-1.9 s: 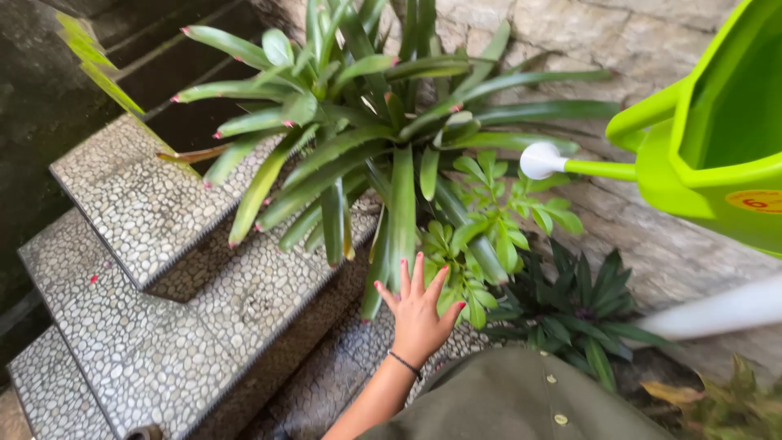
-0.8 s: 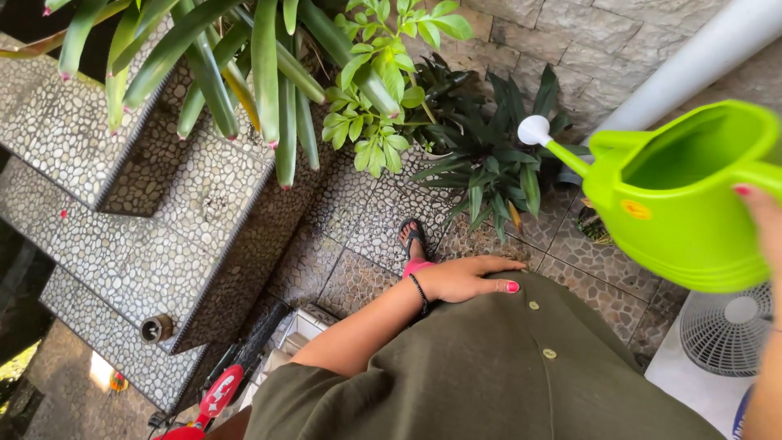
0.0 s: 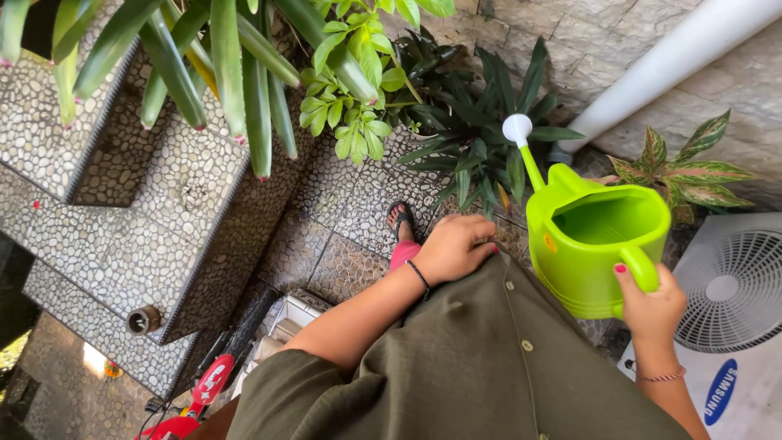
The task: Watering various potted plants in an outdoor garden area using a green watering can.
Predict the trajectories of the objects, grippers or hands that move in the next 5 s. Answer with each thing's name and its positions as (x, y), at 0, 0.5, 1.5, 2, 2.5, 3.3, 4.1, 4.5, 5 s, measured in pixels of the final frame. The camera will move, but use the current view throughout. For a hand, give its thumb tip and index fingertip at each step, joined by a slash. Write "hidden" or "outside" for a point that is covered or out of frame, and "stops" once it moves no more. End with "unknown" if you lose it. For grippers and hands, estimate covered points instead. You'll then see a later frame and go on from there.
green watering can: (596, 242) (566, 220) (596, 170) outside outside (764, 294) (682, 199) (672, 201) (690, 203)
left hand: (491, 246)/(487, 243) (481, 230)/(481, 222) (530, 144)/(549, 129) (644, 203)/(658, 188) (606, 192)/(591, 179) (502, 227)/(490, 217) (451, 260)/(441, 258) (455, 250)/(446, 248) (467, 259)/(457, 258)
right hand: (622, 267)/(634, 263) (588, 234)/(600, 235) (580, 197)/(597, 214) outside outside (780, 310)/outside (708, 234)/(754, 241) (693, 227)/(738, 230) (724, 229)/(773, 241)

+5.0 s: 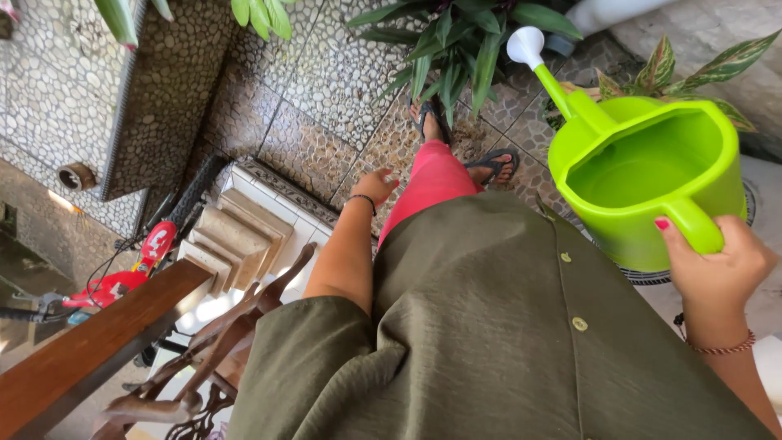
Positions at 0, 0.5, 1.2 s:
green watering can: (645, 177) (653, 166) (650, 150)
right hand: (661, 218)/(700, 244) (671, 219)/(711, 241) (672, 198)/(709, 214)

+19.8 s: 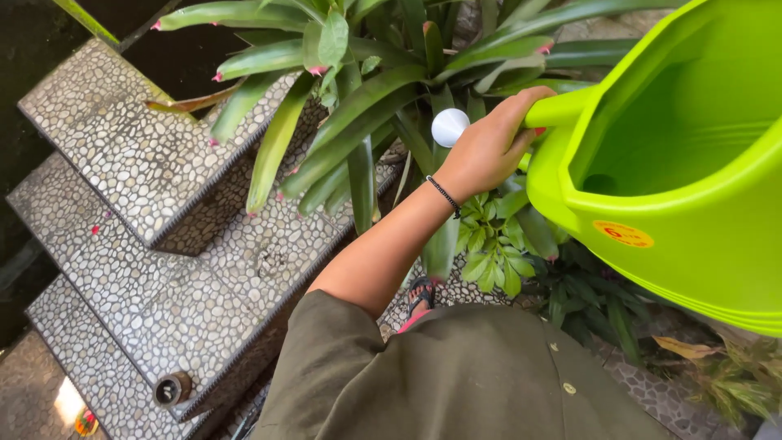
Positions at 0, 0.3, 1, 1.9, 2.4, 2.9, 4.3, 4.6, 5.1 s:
green watering can: (684, 171) (733, 275) (648, 362) (579, 317) (640, 404) outside (781, 396) (766, 411) (732, 420)
left hand: (534, 128)/(552, 89) (585, 213)/(609, 176) (553, 317)/(560, 297) (405, 301)/(413, 268) (395, 302)/(407, 278) (458, 326)/(470, 306) (598, 338)/(599, 316) (585, 351)/(587, 330) (575, 364)/(577, 342)

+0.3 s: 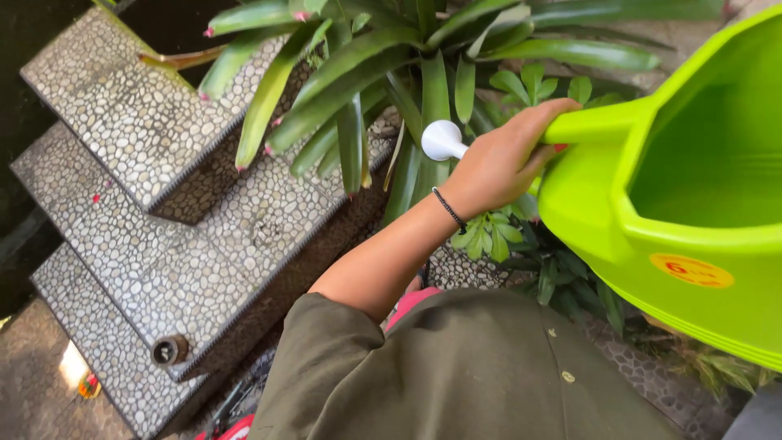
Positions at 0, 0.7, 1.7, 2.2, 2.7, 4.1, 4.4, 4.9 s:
green watering can: (684, 196) (620, 314) (562, 282) (616, 363) outside (754, 357) (739, 371) (704, 378)
left hand: (550, 145)/(573, 105) (529, 268)/(537, 249) (391, 262)/(400, 231) (382, 262)/(394, 240) (442, 287)/(455, 268) (578, 301)/(582, 281) (566, 313)/(569, 294) (554, 325)/(559, 305)

